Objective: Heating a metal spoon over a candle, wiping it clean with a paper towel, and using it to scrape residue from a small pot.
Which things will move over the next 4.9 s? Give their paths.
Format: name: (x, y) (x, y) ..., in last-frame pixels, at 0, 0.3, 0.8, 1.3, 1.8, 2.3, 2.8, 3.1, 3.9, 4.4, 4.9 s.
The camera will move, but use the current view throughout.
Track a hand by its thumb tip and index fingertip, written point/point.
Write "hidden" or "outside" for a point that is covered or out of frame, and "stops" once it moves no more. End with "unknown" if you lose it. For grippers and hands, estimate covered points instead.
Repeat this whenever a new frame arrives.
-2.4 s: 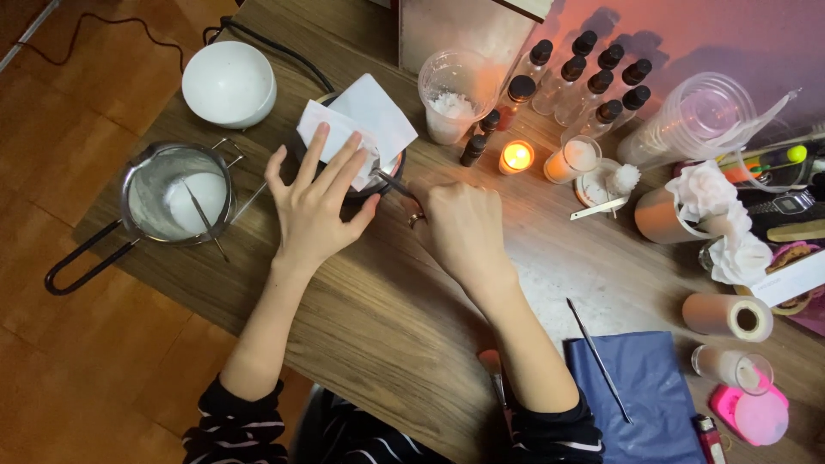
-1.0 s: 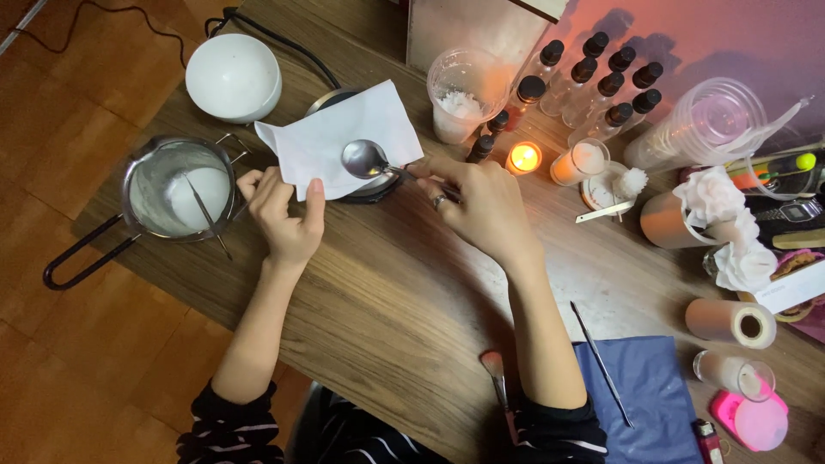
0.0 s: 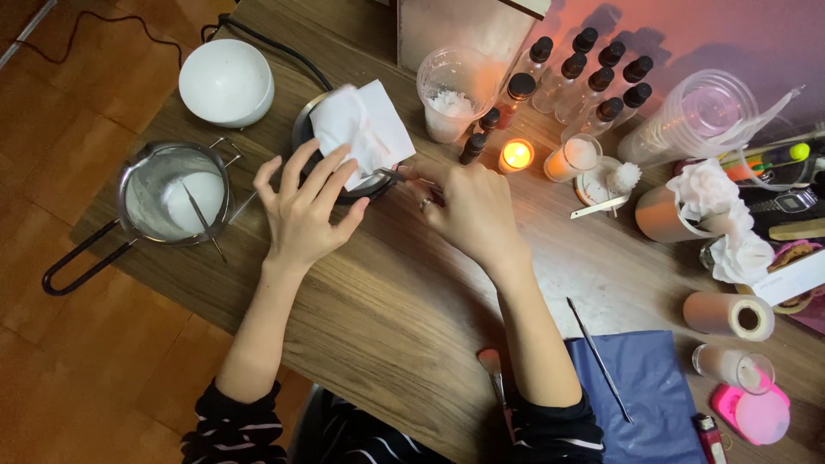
metal spoon: (397, 174) (394, 174) (389, 175) (400, 151) (394, 149) (393, 153) (397, 176) (400, 170) (423, 195) (461, 222) (463, 238)
white paper towel: (361, 130) (362, 128) (350, 131) (346, 135) (335, 139) (328, 143) (341, 144) (353, 141) (382, 198) (418, 215) (432, 240)
left hand: (370, 196)/(356, 167) (377, 194)/(360, 151) (369, 181)/(339, 151) (345, 187)/(335, 177) (333, 182)/(317, 194) (326, 184)/(313, 188) (313, 177)/(314, 147) (343, 151)/(351, 128) (388, 192)/(380, 196) (411, 234)/(400, 230) (421, 243)/(404, 261)
right hand: (414, 188)/(411, 178) (413, 190)/(410, 181) (411, 195)/(405, 186) (429, 174)/(418, 152) (428, 170)/(410, 156) (421, 163)/(420, 150) (392, 183)/(390, 173) (416, 176)/(407, 172) (446, 199)/(444, 201) (469, 230)/(468, 226) (475, 254)/(479, 248)

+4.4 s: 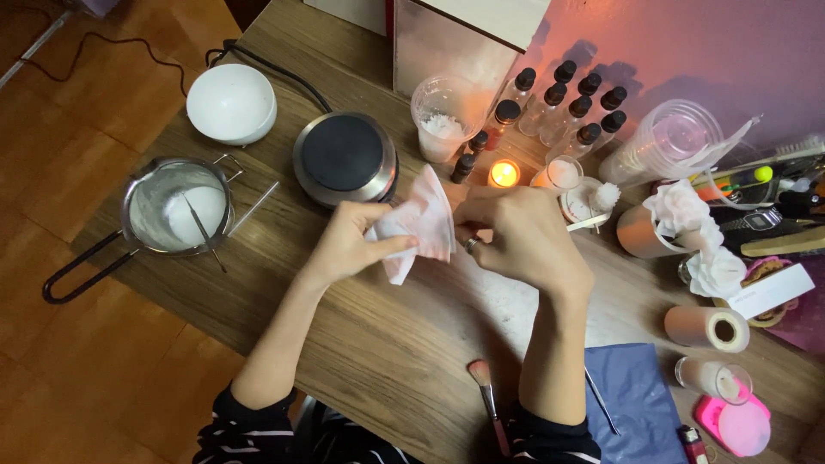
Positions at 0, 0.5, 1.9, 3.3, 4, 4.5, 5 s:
metal spoon: (459, 232) (461, 248) (441, 214) (359, 175) (421, 144) (427, 154) (448, 141)
white paper towel: (419, 226) (432, 249) (397, 205) (326, 176) (340, 191) (384, 176) (352, 152)
left hand: (412, 244)/(401, 239) (421, 252)/(405, 269) (394, 198)/(392, 213) (343, 188)/(340, 177) (321, 191)/(361, 148) (376, 189)/(326, 136) (331, 176)/(328, 145)
right hand: (467, 239)/(466, 235) (472, 263)/(476, 257) (474, 215)/(475, 214) (374, 194)/(368, 224) (392, 185)/(420, 145) (404, 182)/(412, 181) (436, 161)/(438, 171)

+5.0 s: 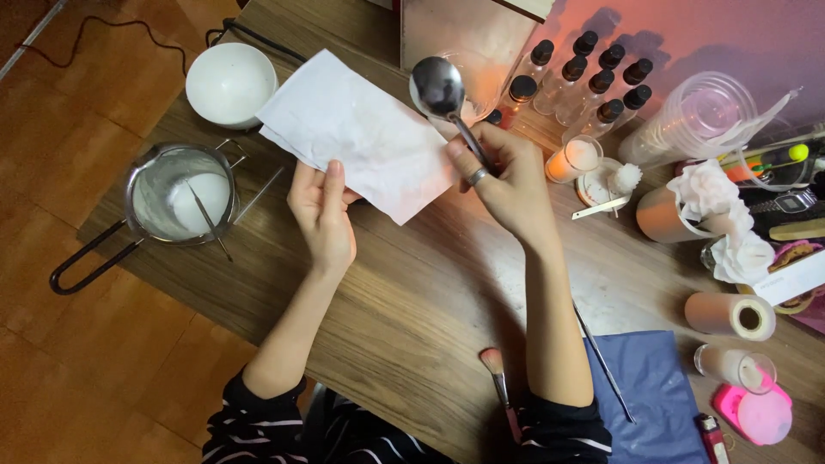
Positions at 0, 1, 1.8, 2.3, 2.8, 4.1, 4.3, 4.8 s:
metal spoon: (459, 122) (409, 181) (430, 224) (436, 273) (434, 222) (389, 174) (370, 185) (384, 180)
white paper towel: (357, 137) (391, 225) (361, 274) (379, 316) (352, 254) (411, 200) (409, 230) (395, 240)
left hand: (336, 162)/(332, 129) (365, 184)/(376, 171) (391, 253)/(376, 246) (402, 282)/(391, 281) (375, 244)/(353, 242) (403, 191)/(416, 185) (403, 194)/(397, 208) (391, 183)/(378, 221)
right hand: (446, 145)/(449, 155) (422, 185)/(441, 217) (457, 231)/(456, 248) (466, 267)/(479, 276) (463, 231)/(449, 221) (411, 185)/(425, 162) (399, 203)/(402, 156) (415, 226)/(417, 176)

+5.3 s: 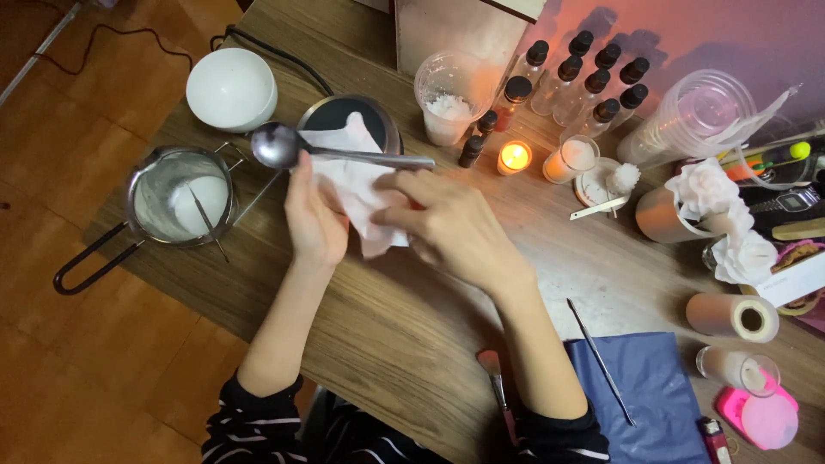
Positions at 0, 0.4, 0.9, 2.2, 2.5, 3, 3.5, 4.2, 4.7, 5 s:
metal spoon: (329, 153) (299, 187) (393, 275) (392, 207) (397, 213) (415, 212) (417, 208) (419, 202) (425, 204) (409, 161)
white paper towel: (361, 180) (432, 208) (413, 222) (422, 246) (489, 138) (414, 189) (425, 227) (429, 157) (459, 141) (410, 167)
left hand: (302, 152)/(331, 148) (276, 150)/(312, 135) (406, 229)/(417, 212) (414, 220)/(418, 177) (420, 211)/(435, 195) (424, 223)/(425, 245) (422, 234)/(409, 254) (418, 215)/(418, 250) (423, 208)/(427, 241) (395, 197)/(403, 228)
right hand: (406, 221)/(386, 225) (459, 197)/(451, 167) (427, 178)/(435, 148) (451, 240)/(440, 196) (503, 155)/(506, 149) (437, 211)/(415, 199) (464, 228)/(441, 227) (425, 157)/(423, 166) (453, 139)/(442, 136) (424, 158)/(418, 178)

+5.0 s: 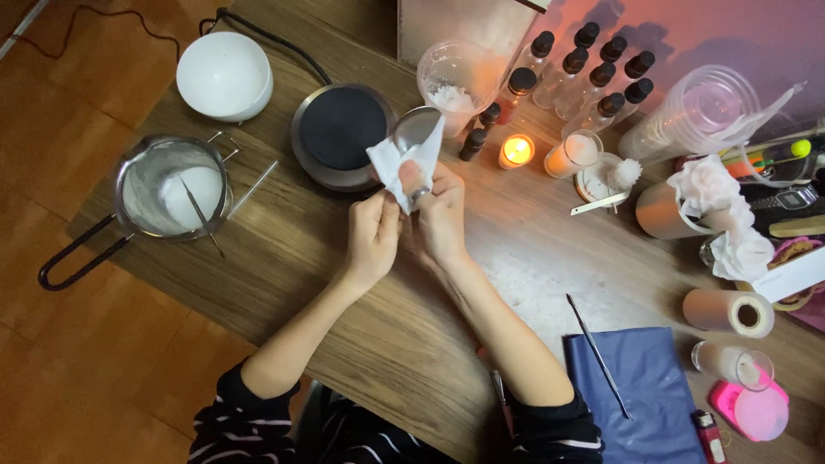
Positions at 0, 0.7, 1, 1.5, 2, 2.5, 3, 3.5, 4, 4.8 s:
metal spoon: (405, 155) (418, 157) (381, 189) (413, 161) (414, 156) (409, 152) (389, 177) (389, 139) (412, 160) (422, 199)
white paper towel: (406, 161) (425, 170) (393, 205) (422, 176) (422, 171) (416, 169) (431, 151) (383, 166) (401, 176) (467, 153)
left hand: (390, 192)/(398, 224) (391, 200)/(433, 218) (375, 193)/(396, 214) (398, 196)/(416, 165) (401, 196)/(425, 206) (399, 190)/(404, 223) (379, 183)/(405, 227) (379, 181)/(387, 199) (393, 192)/(400, 219) (405, 212)/(418, 218)
right hand: (420, 152)/(414, 173) (429, 159)/(428, 194) (367, 203)/(374, 193) (413, 165)/(412, 171) (421, 152)/(413, 169) (407, 163)/(406, 173) (419, 153)/(417, 160) (381, 169)/(374, 182) (405, 170)/(416, 202) (473, 136)/(466, 149)

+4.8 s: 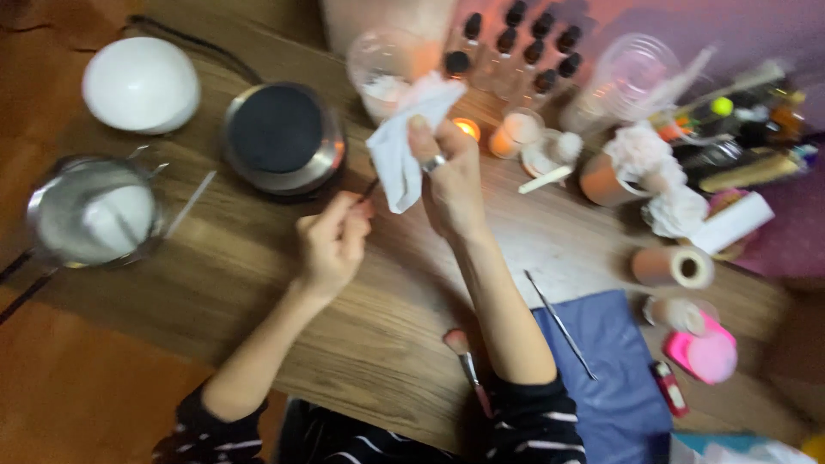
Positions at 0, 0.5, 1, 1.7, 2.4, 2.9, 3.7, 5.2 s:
metal spoon: (370, 191) (381, 206) (391, 218) (380, 217) (346, 202) (364, 183) (397, 213) (301, 193)
white paper towel: (406, 139) (410, 169) (429, 182) (421, 178) (515, 157) (413, 138) (416, 161) (339, 229)
left hand: (354, 206)/(368, 210) (377, 219)/(378, 230) (368, 224)/(373, 229) (368, 225)/(372, 225) (328, 210)/(356, 238) (352, 189)/(353, 206) (384, 221)/(411, 239) (232, 160)/(255, 169)
right hand: (409, 121)/(404, 135) (403, 149)/(425, 198) (437, 126)/(428, 176) (430, 131)/(430, 184) (557, 133)/(505, 157) (429, 149)/(429, 144) (421, 136)/(407, 156) (328, 217)/(365, 239)

